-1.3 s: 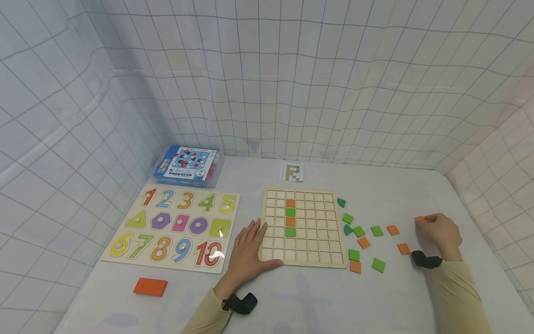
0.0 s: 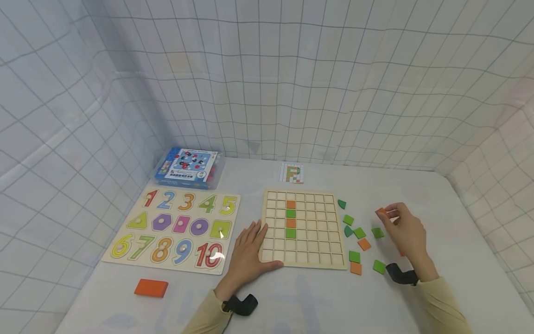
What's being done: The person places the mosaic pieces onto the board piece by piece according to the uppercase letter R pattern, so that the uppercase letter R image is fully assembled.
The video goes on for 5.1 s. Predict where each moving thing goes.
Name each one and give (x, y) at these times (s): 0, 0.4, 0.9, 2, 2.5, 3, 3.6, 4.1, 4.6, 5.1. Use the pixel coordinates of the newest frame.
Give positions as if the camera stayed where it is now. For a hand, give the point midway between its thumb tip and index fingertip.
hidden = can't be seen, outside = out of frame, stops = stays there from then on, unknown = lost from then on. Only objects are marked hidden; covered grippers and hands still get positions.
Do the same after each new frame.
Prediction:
orange square tile: (381, 212) (339, 219) (304, 237) (291, 243) stops
right hand: (374, 213) (331, 220) (296, 238) (282, 245) (283, 244) (283, 245) (297, 231) (326, 209) (345, 204) (341, 213)

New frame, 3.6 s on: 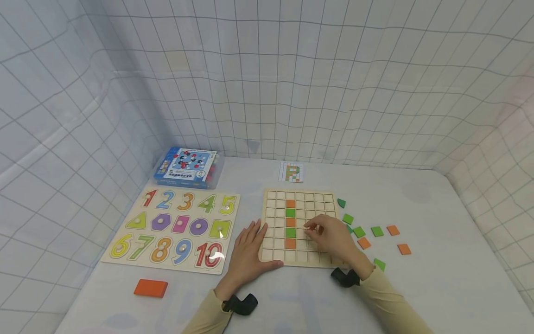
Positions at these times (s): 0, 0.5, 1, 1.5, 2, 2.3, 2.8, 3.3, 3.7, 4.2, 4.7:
light green square tile: (348, 219) (348, 219) (348, 219) (348, 219) (348, 218) (348, 218) (348, 219) (347, 217) (332, 219) (304, 239) (290, 253)
right hand: (297, 230) (325, 208) (344, 203) (341, 212) (339, 218) (339, 219) (339, 219) (339, 217) (324, 220) (297, 240) (283, 254)

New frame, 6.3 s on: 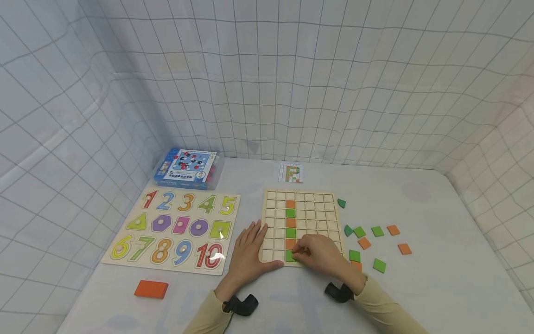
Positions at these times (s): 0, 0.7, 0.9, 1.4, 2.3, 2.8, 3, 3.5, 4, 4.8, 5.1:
light green square tile: hidden (377, 231) (377, 231) (377, 231) (377, 231) (378, 232) (378, 232) (379, 233) (378, 234) (336, 208) (319, 202)
right hand: (285, 256) (303, 239) (317, 228) (347, 216) (362, 228) (364, 233) (366, 234) (366, 235) (367, 236) (325, 208) (307, 204)

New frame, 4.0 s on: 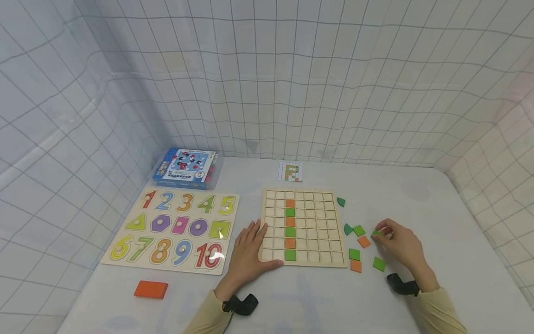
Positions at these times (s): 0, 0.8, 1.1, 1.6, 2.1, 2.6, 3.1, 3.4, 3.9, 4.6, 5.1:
light green square tile: (377, 233) (335, 206) (319, 201) (303, 204) stops
right hand: (366, 234) (324, 207) (306, 203) (292, 207) (290, 202) (288, 203) (290, 204) (292, 204) (304, 205) (354, 203) (375, 211)

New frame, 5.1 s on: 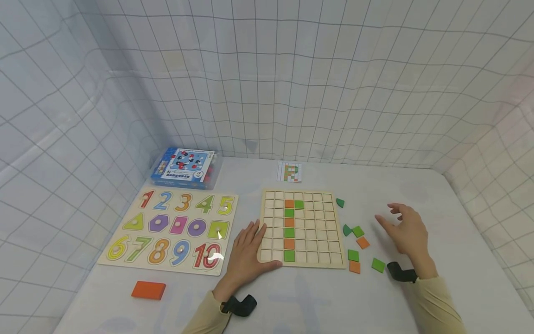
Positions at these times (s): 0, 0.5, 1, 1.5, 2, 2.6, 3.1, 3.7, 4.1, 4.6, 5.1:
orange square tile: (391, 229) (391, 229) (391, 229) (390, 229) (389, 228) (382, 224) (356, 210) (323, 204) (314, 205) (310, 204) (309, 205)
right hand: (374, 212) (381, 221) (382, 228) (382, 231) (380, 229) (372, 225) (346, 212) (314, 204) (305, 203) (301, 203) (300, 204)

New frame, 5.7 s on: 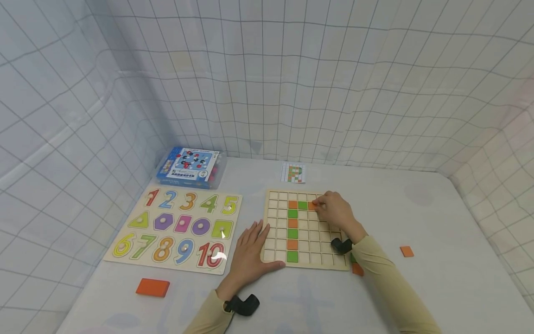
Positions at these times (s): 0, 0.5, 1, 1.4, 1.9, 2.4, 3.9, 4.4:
dark green wedge-shaped tile: (350, 233) (350, 233) (350, 233) (350, 233) (350, 233) (350, 231) (349, 224) (335, 207)
right hand: (305, 207) (305, 207) (312, 207) (327, 213) (338, 224) (341, 233) (341, 226) (325, 210)

